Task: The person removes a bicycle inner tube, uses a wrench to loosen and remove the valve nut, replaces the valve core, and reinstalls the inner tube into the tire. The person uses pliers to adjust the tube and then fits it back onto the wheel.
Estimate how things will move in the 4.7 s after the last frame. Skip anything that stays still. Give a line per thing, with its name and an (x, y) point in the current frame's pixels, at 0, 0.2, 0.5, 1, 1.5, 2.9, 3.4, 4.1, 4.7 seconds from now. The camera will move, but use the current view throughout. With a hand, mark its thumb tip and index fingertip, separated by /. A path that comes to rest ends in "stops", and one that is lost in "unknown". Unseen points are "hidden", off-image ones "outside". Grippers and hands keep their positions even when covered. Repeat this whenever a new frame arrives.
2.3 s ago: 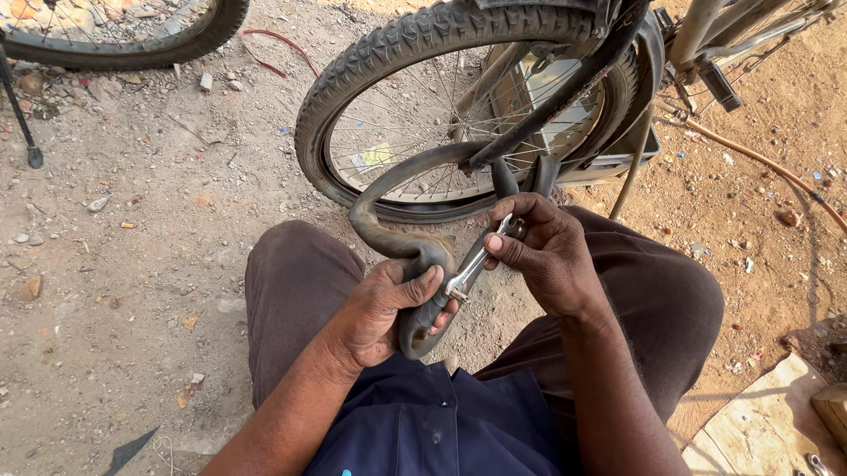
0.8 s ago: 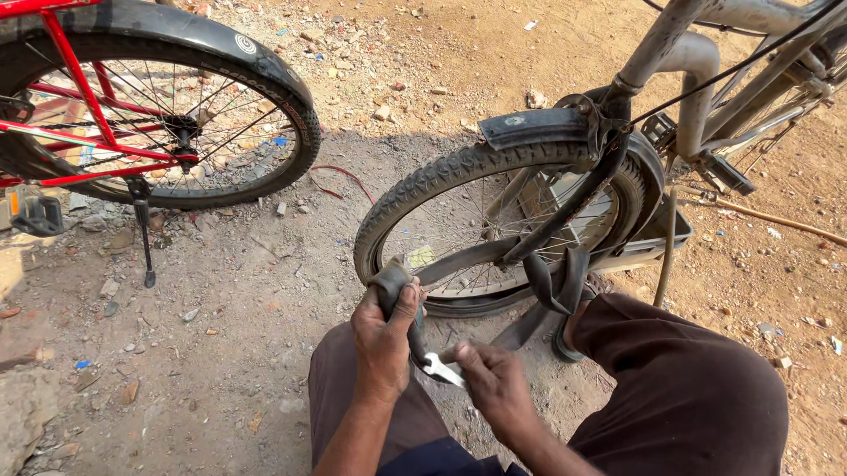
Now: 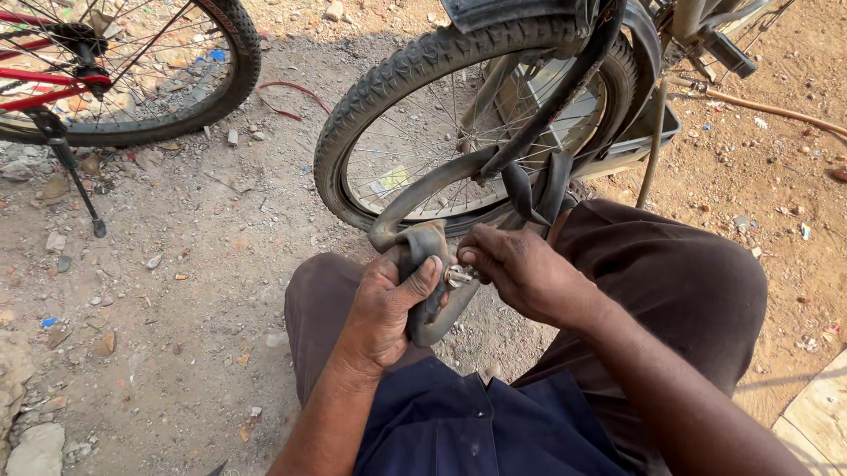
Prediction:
black rubber inner tube: (421, 241) (411, 235) (411, 235) (423, 245) (419, 245) (429, 247) (424, 250) (407, 250) (422, 259)
small silver open-end wrench: (462, 275) (454, 265) (446, 266) (465, 272) (455, 290) (464, 283) (465, 285) (459, 288) (456, 303)
left hand: (430, 259)/(442, 251) (423, 253)/(437, 249) (431, 253)/(436, 250) (436, 262)/(444, 261) (444, 271)/(441, 261) (449, 271)/(454, 273) (440, 273)/(446, 271) (428, 269)/(434, 261) (438, 274)/(436, 265)
right hand: (465, 252)/(469, 254) (461, 259)/(471, 265) (448, 273)/(443, 288) (480, 279)/(477, 271) (453, 306)/(449, 326) (470, 286)/(478, 307) (483, 287)/(499, 301) (468, 288)/(467, 323) (454, 293)/(451, 324)

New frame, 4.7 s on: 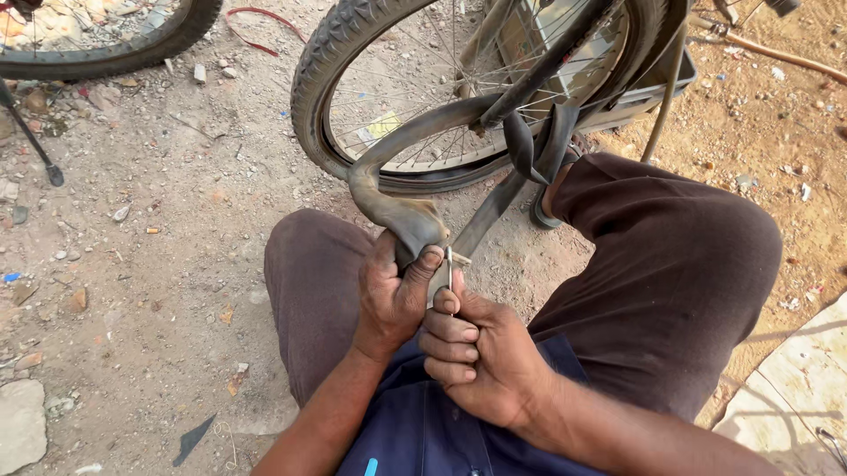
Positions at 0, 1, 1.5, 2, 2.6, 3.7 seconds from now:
black rubber inner tube: (410, 222) (392, 221) (391, 219) (368, 207) (384, 208) (394, 225)
small silver open-end wrench: (450, 271) (435, 288) (440, 271) (438, 277) (437, 259) (503, 236)
left hand: (428, 239)/(427, 228) (406, 237)/(428, 255) (409, 228)/(435, 263) (387, 225)/(418, 238) (402, 216)/(431, 251) (339, 194)/(404, 185)
right hand: (447, 260)/(444, 295) (440, 269)/(435, 313) (459, 266)/(475, 275) (462, 278)/(456, 320) (441, 255)/(450, 292) (474, 241)/(483, 282)

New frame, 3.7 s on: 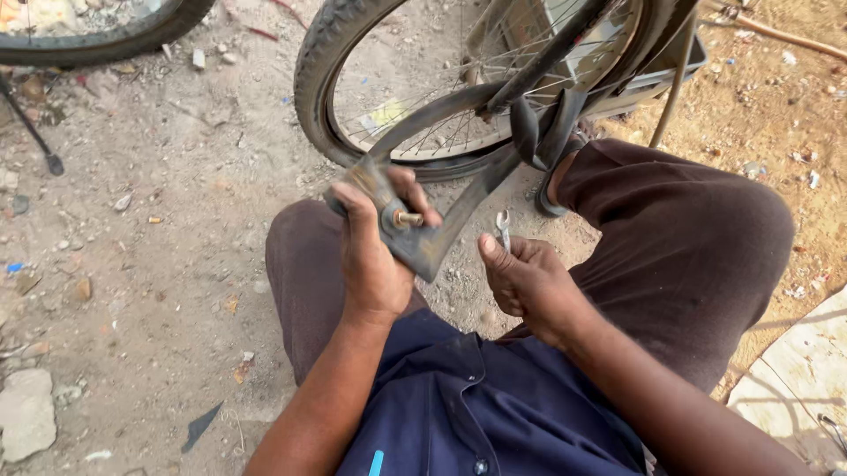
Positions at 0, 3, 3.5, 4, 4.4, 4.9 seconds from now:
black rubber inner tube: (394, 218) hidden hidden (661, 252) (630, 276) (630, 276)
small silver open-end wrench: (504, 230) hidden hidden hidden (778, 449) (742, 391)
red-handled pliers: hidden hidden hidden outside (718, 380) (609, 314)
right hand: (474, 235)/(484, 277) (820, 403)/(828, 432) (822, 435)/(804, 456) outside (744, 438)/(713, 425) (659, 363)/(669, 318)

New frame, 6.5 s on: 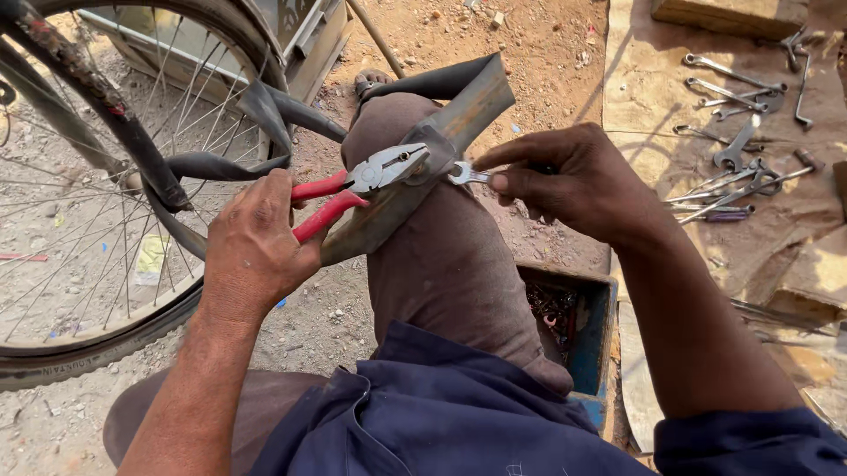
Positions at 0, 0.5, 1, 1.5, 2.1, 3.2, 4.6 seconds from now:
black rubber inner tube: (423, 165) (423, 165) (423, 165) (423, 165) (423, 165) (423, 165) (347, 212)
small silver open-end wrench: (474, 175) (425, 176) (430, 184) (422, 162) (426, 165) (539, 280) hidden
red-handled pliers: (355, 185) (348, 192) (348, 194) (340, 183) (351, 184) (320, 193) hidden
left hand: (343, 221)/(291, 206) (351, 217)/(288, 206) (325, 217)/(286, 208) (344, 218)/(282, 211) (340, 218)/(282, 207) (313, 227)/(301, 178) (357, 285)/(330, 239)
right hand: (502, 184)/(490, 168) (432, 166)/(425, 163) (443, 180)/(439, 175) (420, 154)/(418, 155) (442, 166)/(446, 166) (555, 268)/(537, 245) (383, 143)/(362, 124)

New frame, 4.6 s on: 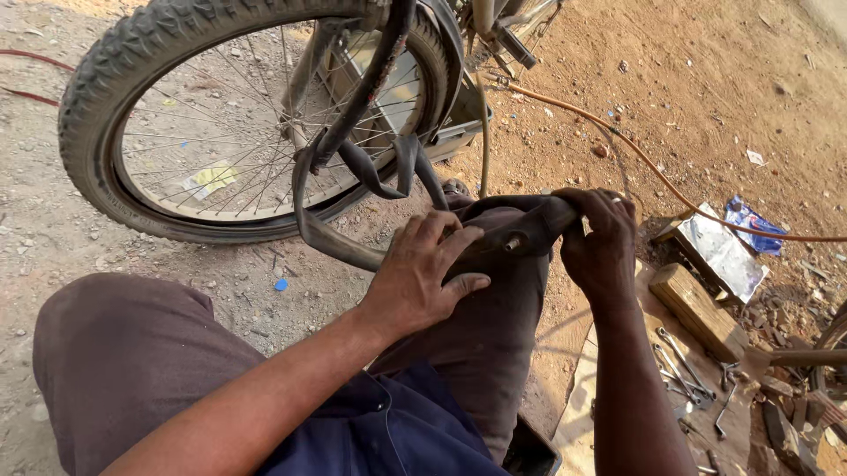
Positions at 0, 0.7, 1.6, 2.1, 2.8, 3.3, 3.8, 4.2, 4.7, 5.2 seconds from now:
black rubber inner tube: (510, 238) (381, 239) (189, 221) (276, 59) (247, 137) (294, 112) (302, 118) (299, 120) (300, 145) (308, 147)
left hand: (490, 291)/(479, 248) (355, 282)/(391, 252) (116, 231)/(63, 178) outside/(10, 155) (165, 171)/(112, 161) (149, 164)/(42, 117) (181, 169)/(124, 118) (188, 190)/(131, 109) (198, 191)/(153, 109) (196, 186)/(145, 111)
right hand: (560, 210)/(557, 190) (389, 251)/(392, 218) (377, 196)/(384, 187) (523, 79)/(517, 74) (216, 187)/(233, 199) (198, 116)/(215, 128) (202, 120)/(206, 122) (215, 164)/(183, 135) (191, 217)/(167, 176) (206, 216)/(171, 174)

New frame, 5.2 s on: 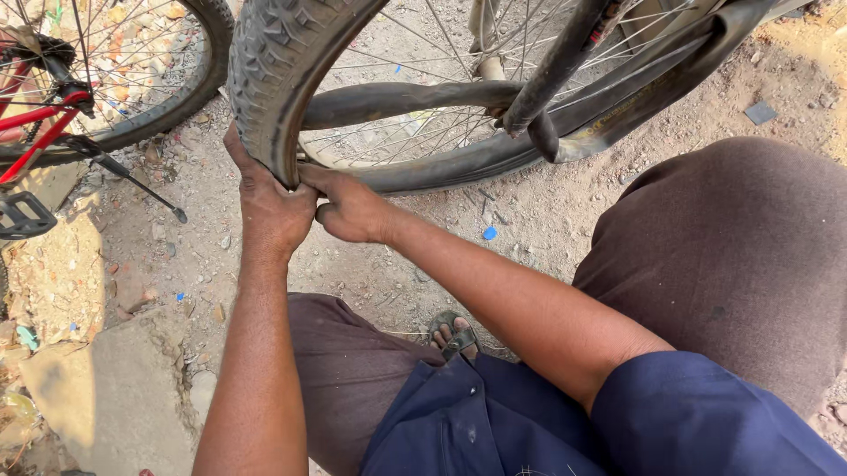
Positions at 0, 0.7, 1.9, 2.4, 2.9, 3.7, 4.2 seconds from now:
black rubber inner tube: (410, 98) (401, 103) (408, 47) (397, 61) stops
left hand: (306, 173)/(236, 112) (293, 180)/(231, 121) (281, 163)/(219, 132) (270, 161)/(196, 161) (253, 147)/(227, 162) (246, 142)/(218, 156) (258, 151)/(246, 160)
right hand: (321, 202)/(281, 166) (346, 209)/(320, 184) (299, 139)/(263, 95) (322, 161)/(292, 120) (348, 130)/(326, 53) (375, 128)/(347, 58) (362, 132)/(356, 67)

